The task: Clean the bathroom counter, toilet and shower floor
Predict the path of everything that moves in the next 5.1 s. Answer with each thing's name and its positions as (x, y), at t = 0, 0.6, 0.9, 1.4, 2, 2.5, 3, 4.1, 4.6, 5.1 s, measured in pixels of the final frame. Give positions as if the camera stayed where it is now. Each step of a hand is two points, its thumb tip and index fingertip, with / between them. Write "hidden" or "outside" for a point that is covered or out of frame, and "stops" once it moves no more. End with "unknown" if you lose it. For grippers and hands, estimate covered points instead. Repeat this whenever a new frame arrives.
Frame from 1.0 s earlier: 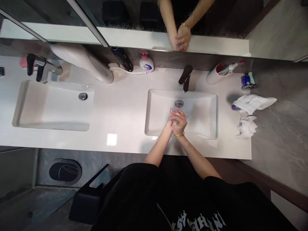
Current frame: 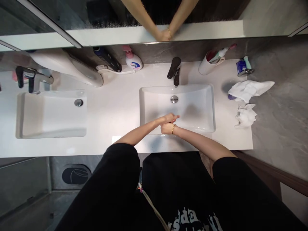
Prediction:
grey cleaning cloth: (174, 117) (184, 113) (183, 115) (160, 110) (143, 118) (137, 117) (144, 114) (156, 109) (159, 106) (150, 111)
left hand: (183, 117)/(174, 120) (181, 115)/(177, 112) (184, 109)/(180, 114) (151, 100)/(160, 105) (141, 103)/(148, 107) (134, 102)/(143, 104) (140, 100)/(148, 101) (148, 103)/(150, 106) (151, 103)/(153, 106) (130, 105)/(132, 107)
right hand: (163, 119)/(166, 122) (191, 109)/(189, 112) (190, 115)/(190, 117) (202, 103)/(193, 103) (173, 77)/(172, 78) (170, 95)/(167, 96) (158, 110)/(158, 110) (173, 78)/(171, 67) (164, 106)/(166, 102) (168, 107)/(169, 106)

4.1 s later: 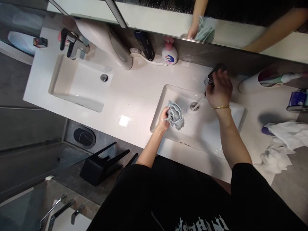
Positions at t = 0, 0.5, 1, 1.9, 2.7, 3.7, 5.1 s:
grey cleaning cloth: (175, 115) (180, 114) (169, 115) (186, 119) (180, 121) (179, 89) (191, 75)
left hand: (169, 105)/(171, 109) (174, 109)/(175, 112) (152, 104)/(154, 106) (153, 110)/(154, 103) (161, 114)/(159, 106) (174, 84)/(175, 80) (186, 114)/(187, 107)
right hand: (208, 88)/(212, 75) (186, 115)/(189, 110) (190, 118)/(190, 117) (209, 126)/(212, 119) (196, 120)/(201, 113) unknown

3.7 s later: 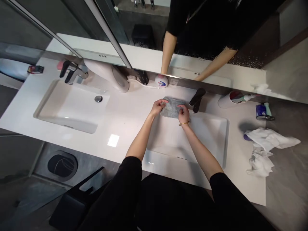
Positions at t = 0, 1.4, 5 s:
grey cleaning cloth: (172, 107) (179, 96) (179, 96)
white wipe: (260, 162) (264, 160) (193, 117)
left hand: (167, 104)/(168, 101) (180, 129)/(180, 122) (188, 111)/(190, 113)

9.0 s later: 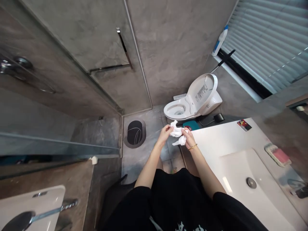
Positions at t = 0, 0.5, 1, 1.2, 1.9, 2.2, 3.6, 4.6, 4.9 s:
white wipe: (180, 141) (180, 108) (195, 85) (198, 81) (200, 83) (238, 89) (218, 61) (285, 30) outside
white wipe: (175, 130) (171, 91) (191, 81) (195, 76) (197, 77) (200, 79) (213, 57) (216, 62) (217, 63)
black-handled mop: (217, 67) (217, 67) (217, 67) (217, 67) (217, 67) (217, 67) (210, 57) (215, 60) (215, 60)
left hand: (175, 127)/(174, 129) (172, 91)/(171, 92) (193, 80)/(193, 84) (197, 76)/(195, 79) (201, 74)/(198, 79) (204, 75)/(201, 80) (212, 56)/(212, 58) (216, 60)/(213, 63) (216, 61)/(214, 63)
right hand: (181, 130)/(183, 130) (184, 105)/(186, 105) (195, 87)/(198, 85) (200, 83)/(200, 84) (206, 81)/(204, 86) (243, 88)/(242, 90) (215, 64)/(217, 60) unknown

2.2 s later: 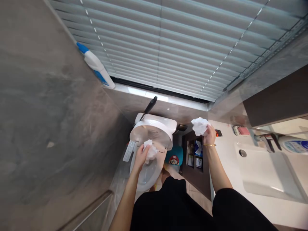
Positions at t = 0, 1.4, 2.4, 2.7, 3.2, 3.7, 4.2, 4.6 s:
white wipe: (200, 126) (128, 89) (193, 47) (252, 8) (188, 74) (222, 97) (222, 111) (204, 107)
white wipe: (151, 150) (127, 108) (138, 107) (140, 108) (141, 108) (146, 109) (142, 110) (140, 111)
black-handled mop: (146, 112) (123, 114) (133, 109) (135, 109) (135, 109) (140, 109) (136, 113) (135, 114)
left hand: (150, 144)/(150, 144) (125, 109)/(126, 110) (136, 107)/(134, 110) (137, 108)/(135, 109) (138, 108)/(137, 110) (143, 109)/(141, 111) (141, 110)/(138, 115) (138, 111)/(137, 116)
right hand: (206, 125)/(202, 123) (129, 96)/(124, 89) unknown

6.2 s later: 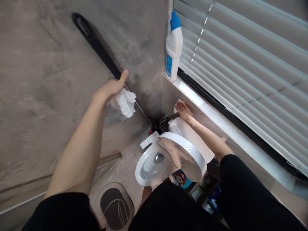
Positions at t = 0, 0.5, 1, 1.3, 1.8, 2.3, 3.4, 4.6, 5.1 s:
white wipe: (178, 106) (192, 139) (180, 122) (206, 149) (192, 147) (173, 147) (189, 147) (186, 128) hidden
white wipe: (147, 113) (149, 135) (183, 132) (179, 139) (155, 159) (128, 178) (132, 173) (154, 162) (161, 162)
white toilet lid: (184, 154) (184, 154) (185, 153) (181, 156) (168, 168) (149, 174) (152, 168) (155, 169) (155, 169)
right hand: (177, 111)/(174, 106) (189, 146)/(185, 140) (175, 128)/(174, 122) (199, 148)/(201, 142) (186, 150)/(187, 143) (174, 153)/(171, 147) (187, 152)/(191, 144) (180, 130)/(181, 124) unknown

